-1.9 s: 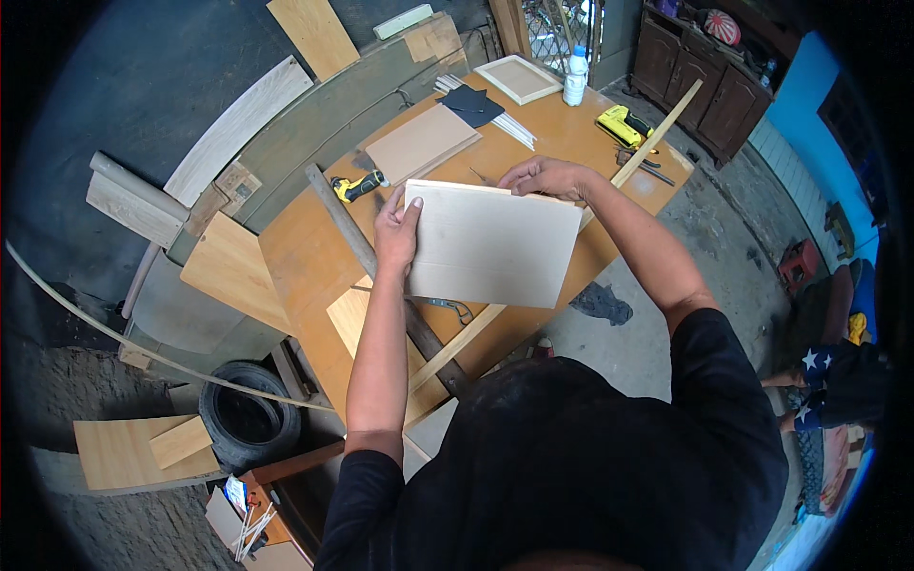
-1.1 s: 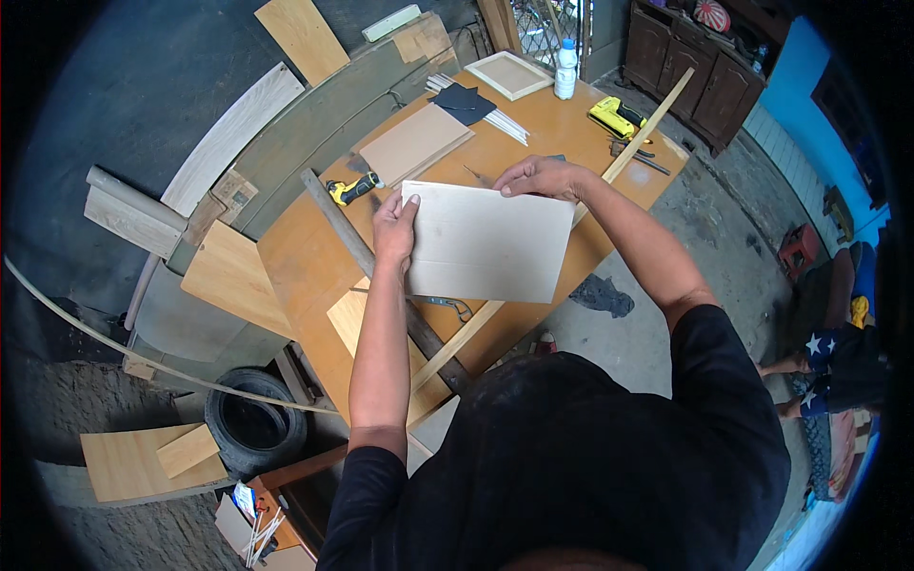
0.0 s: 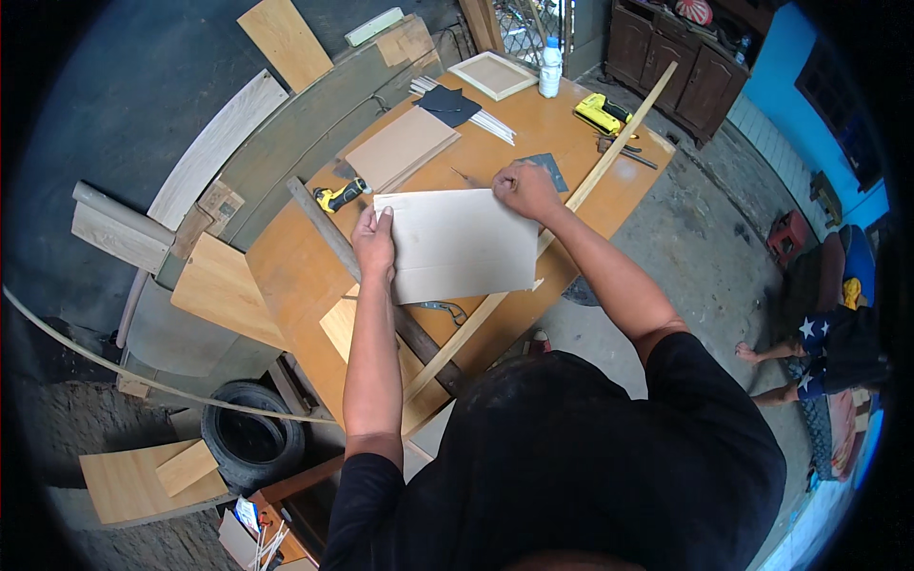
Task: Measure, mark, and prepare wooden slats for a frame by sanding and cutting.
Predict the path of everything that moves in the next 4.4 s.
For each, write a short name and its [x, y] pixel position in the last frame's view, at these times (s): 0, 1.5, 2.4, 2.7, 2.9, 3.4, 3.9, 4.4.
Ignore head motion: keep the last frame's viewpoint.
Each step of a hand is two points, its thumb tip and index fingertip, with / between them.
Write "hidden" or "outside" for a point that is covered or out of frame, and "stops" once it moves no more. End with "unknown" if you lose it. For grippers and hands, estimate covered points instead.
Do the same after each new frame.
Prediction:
pale rectangular board: [460, 246] [465, 295] [397, 333] [395, 323] [393, 305] [439, 292] [433, 170] [404, 151]
short wooden slat: [450, 193] [444, 220] [451, 207] [446, 227] stops
left hand: [388, 208]/[387, 199] [394, 273]/[395, 265] [347, 375]/[347, 367] [355, 380]/[352, 371] [349, 368]/[343, 358] [380, 371]/[376, 365] [402, 431]/[400, 425] [426, 409]/[417, 409]
right hand: [499, 184]/[498, 182] [501, 218]/[488, 222] [490, 216]/[471, 207] [490, 234]/[469, 227] [483, 227]/[472, 212] [497, 270]/[494, 271] [483, 168]/[483, 171] [440, 195]/[439, 184]

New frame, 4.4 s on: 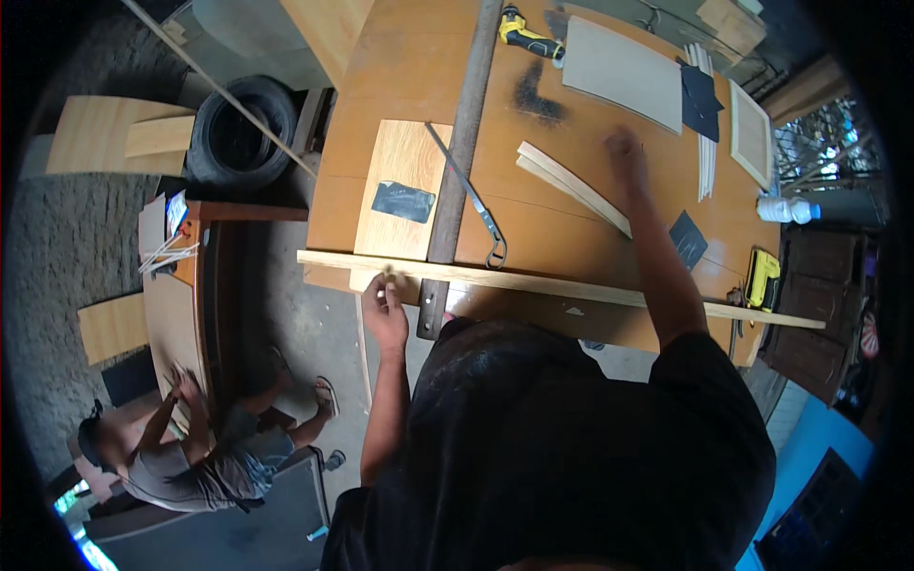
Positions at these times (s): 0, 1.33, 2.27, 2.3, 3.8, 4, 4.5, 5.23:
long wooden slat: [568, 288] [539, 264] [585, 265] [586, 264] [558, 254] stops
thin hand saw with blue handle: [473, 196] [423, 212] [343, 371] [344, 374] [325, 354] [328, 354] [331, 356] [333, 360]
left hand: [390, 283]/[383, 273] [361, 266]/[361, 240] [408, 282]/[415, 260] [409, 281]/[417, 260] [396, 275]/[403, 257] stops
right hand: [604, 141]/[613, 131] [489, 206]/[493, 187] [447, 336]/[455, 332] [445, 336]/[454, 333] [404, 333]/[416, 337] [407, 336]/[417, 340] [408, 340]/[418, 342] [412, 346]/[423, 348]

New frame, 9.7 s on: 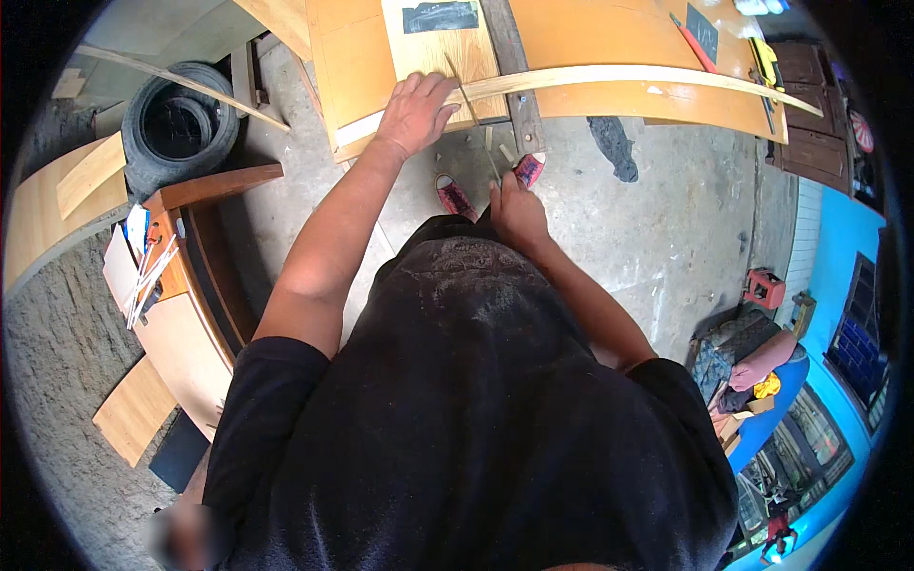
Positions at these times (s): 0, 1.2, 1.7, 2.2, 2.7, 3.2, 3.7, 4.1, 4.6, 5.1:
thin hand saw with blue handle: [483, 136] [479, 125] [485, 138] [477, 119] [478, 118] [562, 88] [549, 101] [531, 118] [504, 143] [492, 144]
left hand: [453, 106]/[457, 81] [455, 106]/[459, 81] [455, 106]/[458, 81] [454, 108]/[457, 84] [452, 107]/[456, 82] [407, 271]/[402, 261] [388, 231]/[386, 227] [443, 97]/[433, 72] [454, 103]/[451, 80] [458, 105]/[458, 83]
right hand: [490, 184]/[504, 187] [490, 176]/[504, 181] [493, 182]/[507, 188] [488, 171]/[502, 177] [489, 164]/[502, 168] [555, 140]/[554, 140] [548, 135]/[543, 137] [537, 174]/[536, 175] [518, 195]/[528, 194] [504, 197]/[515, 200]

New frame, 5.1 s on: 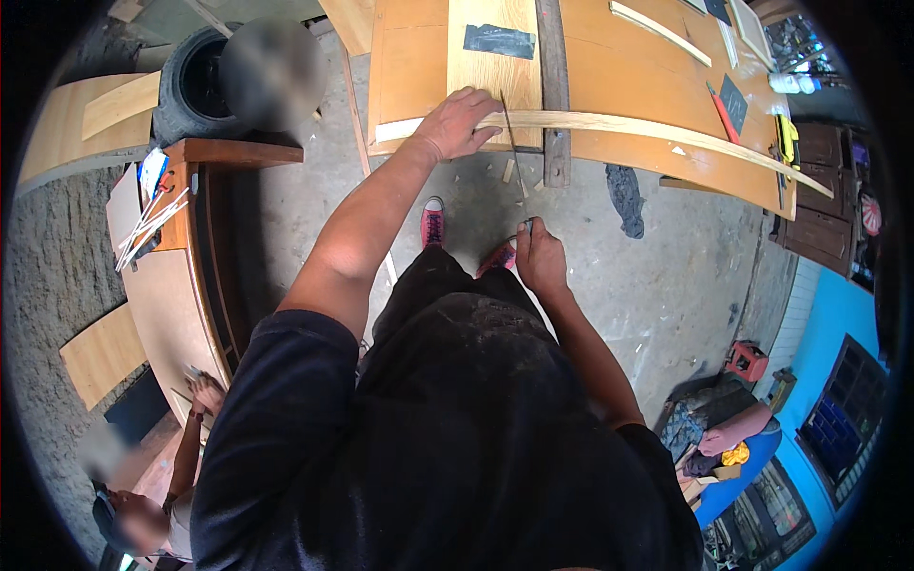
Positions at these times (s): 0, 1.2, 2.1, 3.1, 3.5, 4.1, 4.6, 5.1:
thin hand saw with blue handle: [518, 173] [517, 172] [511, 149] [512, 164] [514, 166] [514, 154] [513, 169] [513, 154]
right hand: [519, 226]/[528, 231] [516, 222]/[526, 232] [509, 200]/[520, 210] [511, 211]/[522, 221] [512, 215]/[523, 224] [512, 203]/[523, 213] [511, 216]/[520, 225] [511, 206]/[520, 218]

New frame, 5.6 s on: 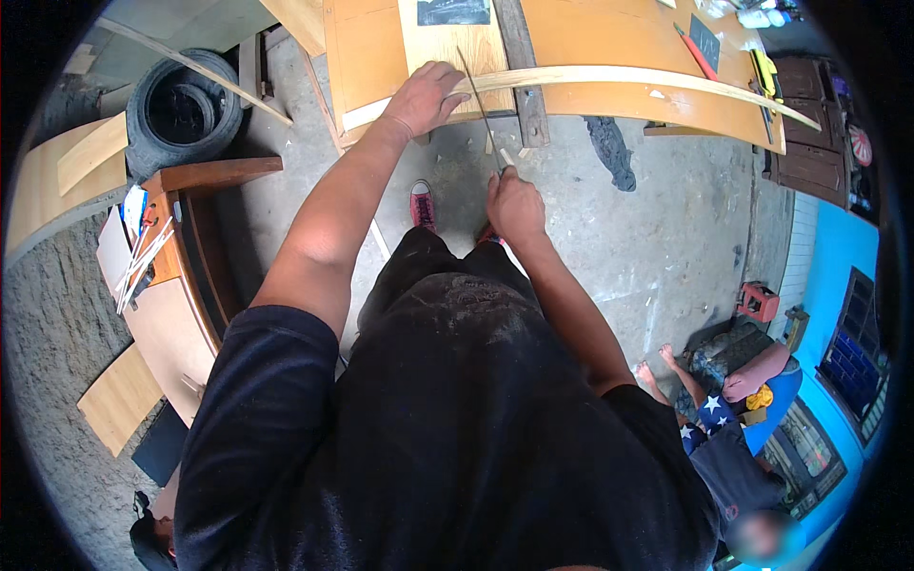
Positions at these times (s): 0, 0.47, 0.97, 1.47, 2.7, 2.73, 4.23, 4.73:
thin hand saw with blue handle: [487, 127] [489, 137] [503, 117] [487, 133] [488, 122] [488, 121] [491, 130] [492, 133]

